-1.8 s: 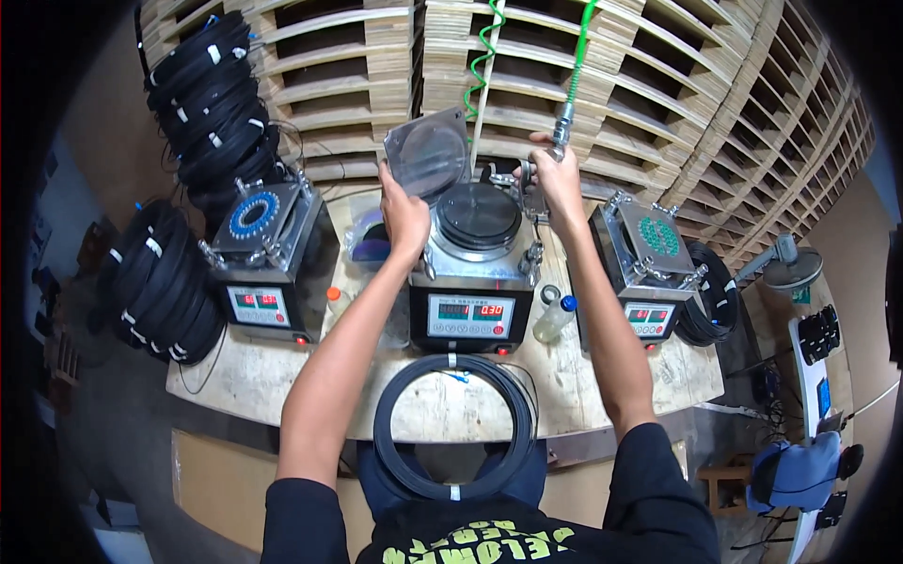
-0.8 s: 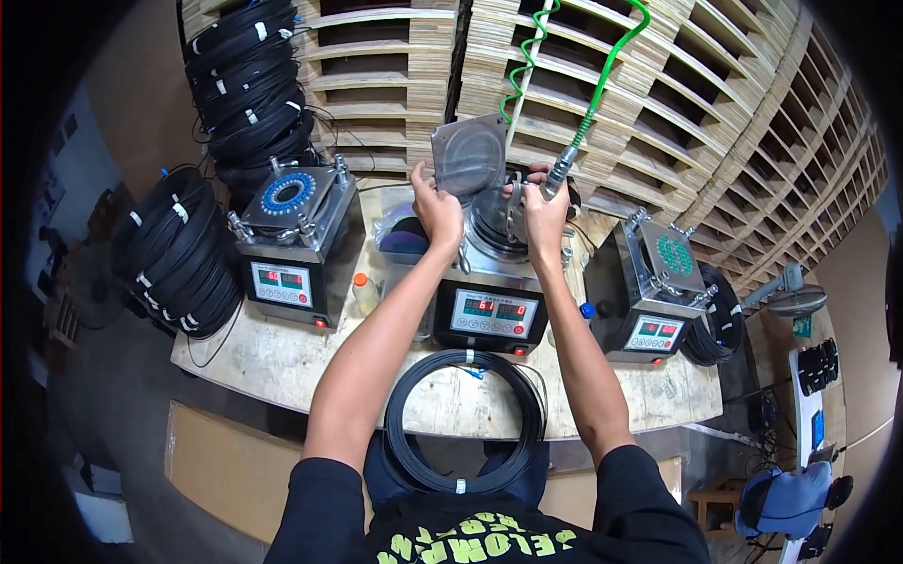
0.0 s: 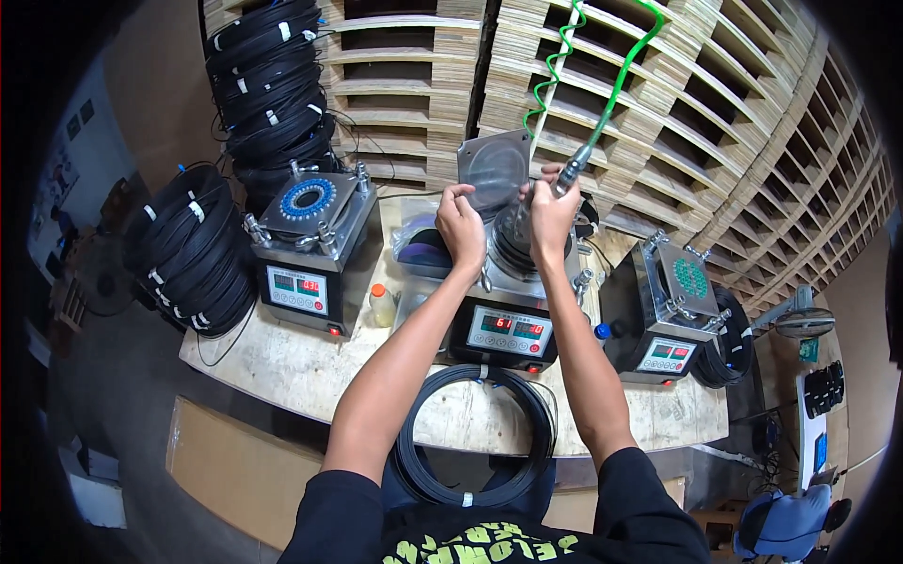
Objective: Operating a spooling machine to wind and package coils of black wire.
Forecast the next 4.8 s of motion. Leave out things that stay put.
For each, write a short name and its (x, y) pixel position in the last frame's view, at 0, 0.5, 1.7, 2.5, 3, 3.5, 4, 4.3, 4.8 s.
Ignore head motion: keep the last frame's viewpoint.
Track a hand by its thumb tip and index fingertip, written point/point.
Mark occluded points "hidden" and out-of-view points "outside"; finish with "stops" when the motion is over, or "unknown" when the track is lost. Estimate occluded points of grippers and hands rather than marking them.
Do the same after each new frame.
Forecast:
metal air gun on green hose: (543, 200) (575, 198) (647, 251) (581, 237) (598, 233) (637, 248) (637, 247) (627, 241) (549, 194)
round black polishing pad: (515, 234) (515, 234) (536, 233) (493, 176) (496, 181) (518, 243) (534, 234) stops
left hand: (463, 194)/(471, 190) (469, 196)/(475, 185) (512, 249)/(533, 247) (512, 221)/(516, 182) (515, 233)/(530, 196) (519, 263)/(530, 248) (539, 252)/(539, 239) (491, 184)/(489, 184) (472, 200)/(460, 179)
right hand: (547, 178)/(552, 167) (582, 177)/(583, 167) (631, 232)/(630, 221) (566, 226)/(570, 211) (593, 212)/(598, 204) (629, 228)/(632, 210) (625, 230)/(628, 210) (615, 221)/(615, 204) (548, 173)/(552, 161)

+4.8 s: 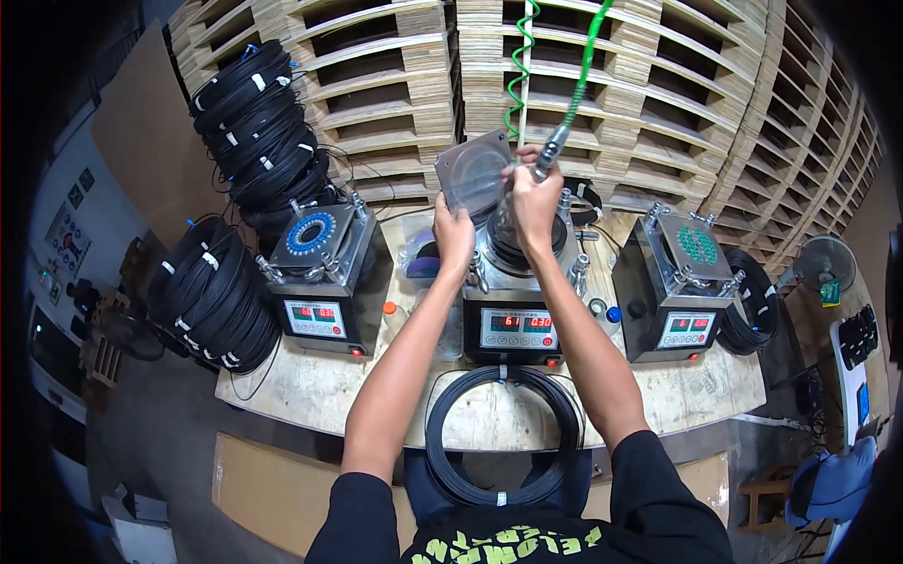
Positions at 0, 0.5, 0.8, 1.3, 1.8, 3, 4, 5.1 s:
metal air gun on green hose: (525, 188) (601, 160) (572, 140) (553, 149) stops
clear bottle with blue cap: (608, 323) (608, 323) (608, 323) (608, 323) (608, 323) (544, 227) (548, 222) (616, 284)
left hand: (461, 208)/(448, 190) (471, 214)/(432, 185) (473, 218)/(432, 189) (472, 223)/(429, 191) (469, 211)/(432, 185) (473, 217)/(439, 191) stops
right hand: (523, 168)/(525, 155) (574, 144)/(583, 150) (561, 130)/(576, 133) (559, 140)/(561, 134) (637, 282)/(635, 265) (572, 236)/(555, 213) (578, 223)/(564, 202) (611, 277)/(629, 258)

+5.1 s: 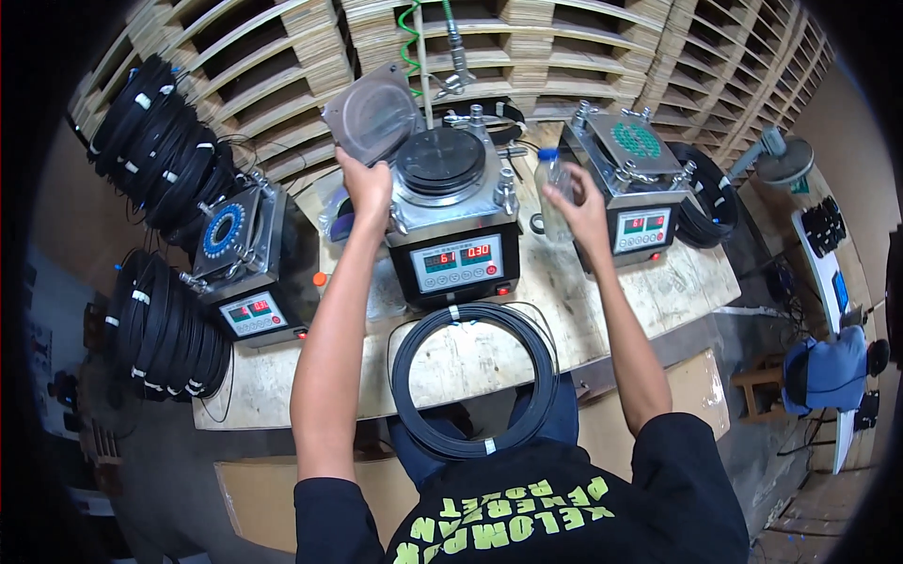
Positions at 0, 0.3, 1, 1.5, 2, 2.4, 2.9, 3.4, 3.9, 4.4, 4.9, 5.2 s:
square metal plate with green connectors: (372, 116) (378, 112) (364, 114) (384, 133) (437, 112) (433, 140) (436, 157) stops
clear bottle with blue cap: (555, 195) (558, 240) (551, 244) stops
left hand: (384, 161)/(342, 143) (382, 158)/(349, 141) (367, 159)/(364, 155) (390, 174)/(377, 180) (402, 152)/(386, 114) (391, 149)/(381, 134) (399, 165)/(391, 153) (399, 143)/(384, 111) (410, 133)/(402, 115) (413, 205)/(368, 173) (405, 243)/(377, 222) (415, 347)/(399, 319)
right hand: (549, 189)/(566, 165) (551, 237)/(570, 210) (415, 83)/(407, 76) (392, 88)/(412, 90) (489, 93)/(499, 72) (484, 126)/(483, 106) (486, 150)/(484, 134) (491, 124)/(491, 102) (475, 125)/(470, 105) (515, 192)/(519, 158) (528, 190)/(536, 173) (530, 303)/(530, 287)

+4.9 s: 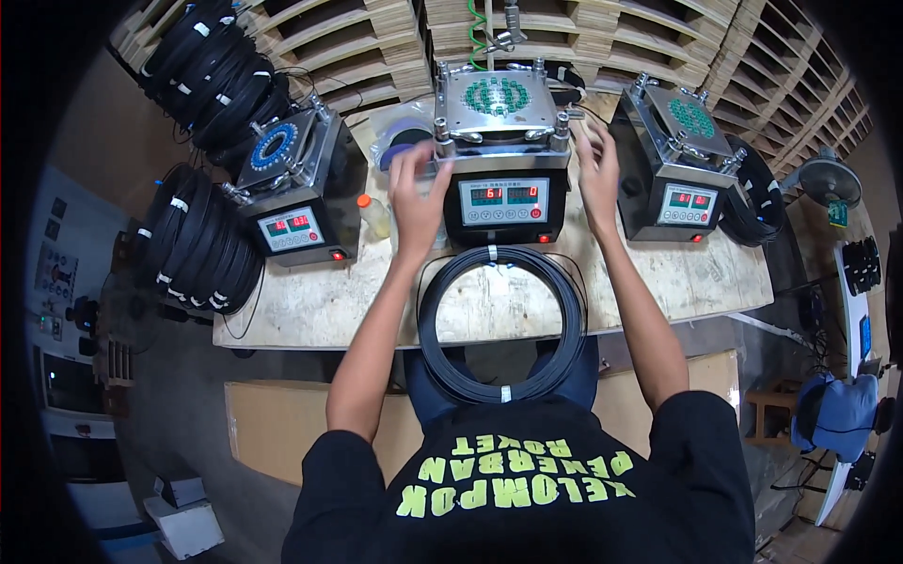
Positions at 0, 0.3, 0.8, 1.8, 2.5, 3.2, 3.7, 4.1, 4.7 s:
coil of black cable with blue connectors: (499, 324) (501, 323) (500, 320) (355, 315) (272, 191) (258, 207) (211, 231) (277, 205) (285, 199)
left hand: (454, 171)/(429, 148) (448, 281)/(436, 251) (454, 283)/(444, 255) (303, 288)/(287, 285) (241, 174)/(227, 183) (223, 169)/(229, 165) (185, 165)/(191, 156) (269, 111)/(282, 102) (261, 117)/(278, 104)
right hand: (581, 141)/(591, 127) (568, 257)/(570, 242) (550, 279)/(558, 242) (402, 254)/(413, 217) (313, 147)/(337, 127) (344, 105)/(350, 111) (270, 101)/(278, 83) (304, 84)/(306, 79) (316, 112)/(319, 107)

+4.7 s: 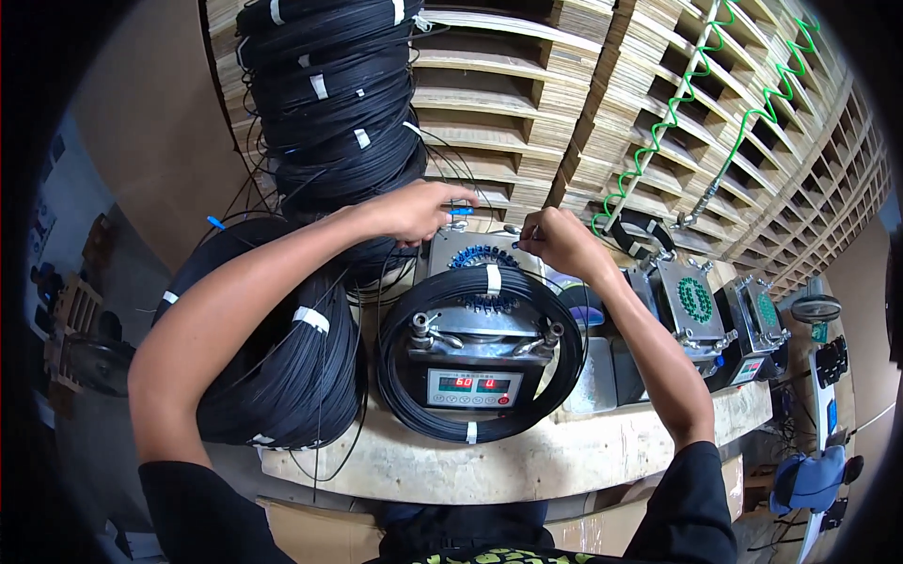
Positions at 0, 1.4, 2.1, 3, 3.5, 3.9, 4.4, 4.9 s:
left hand: (454, 215)/(475, 205) (464, 238)/(465, 229) (461, 245)/(459, 241) (472, 246)/(464, 241) (473, 227)/(485, 236) (474, 224)/(483, 229) stops
right hand: (528, 244)/(527, 236) (512, 251)/(508, 245) (514, 255)/(513, 252) (532, 208)/(539, 221) (539, 216)/(541, 224) (556, 226)/(549, 208) (540, 210)/(543, 207) (543, 216)/(535, 200)

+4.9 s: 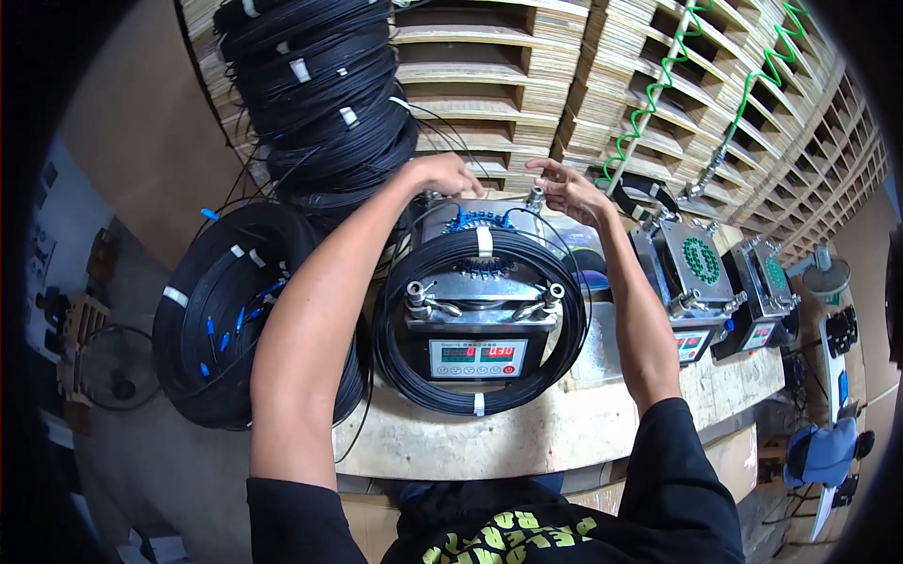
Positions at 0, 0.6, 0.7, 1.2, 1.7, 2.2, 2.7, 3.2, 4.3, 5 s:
left hand: (474, 193)/(486, 194) (428, 164)/(414, 166) (423, 161)/(405, 169) (433, 165)/(434, 184) (414, 165)/(420, 179) (470, 194)/(467, 189) (431, 314)/(418, 315) (416, 318)/(402, 306) (401, 312)/(403, 298) (408, 310)/(391, 277)
right hand: (544, 181)/(535, 166) (545, 210)/(565, 176) (536, 209)/(555, 177) (541, 209)/(563, 180) (533, 207)/(559, 174) (561, 206)/(576, 176) (564, 321)/(565, 296) (560, 322)/(565, 297) (538, 326)/(553, 314) (574, 312)/(579, 314)

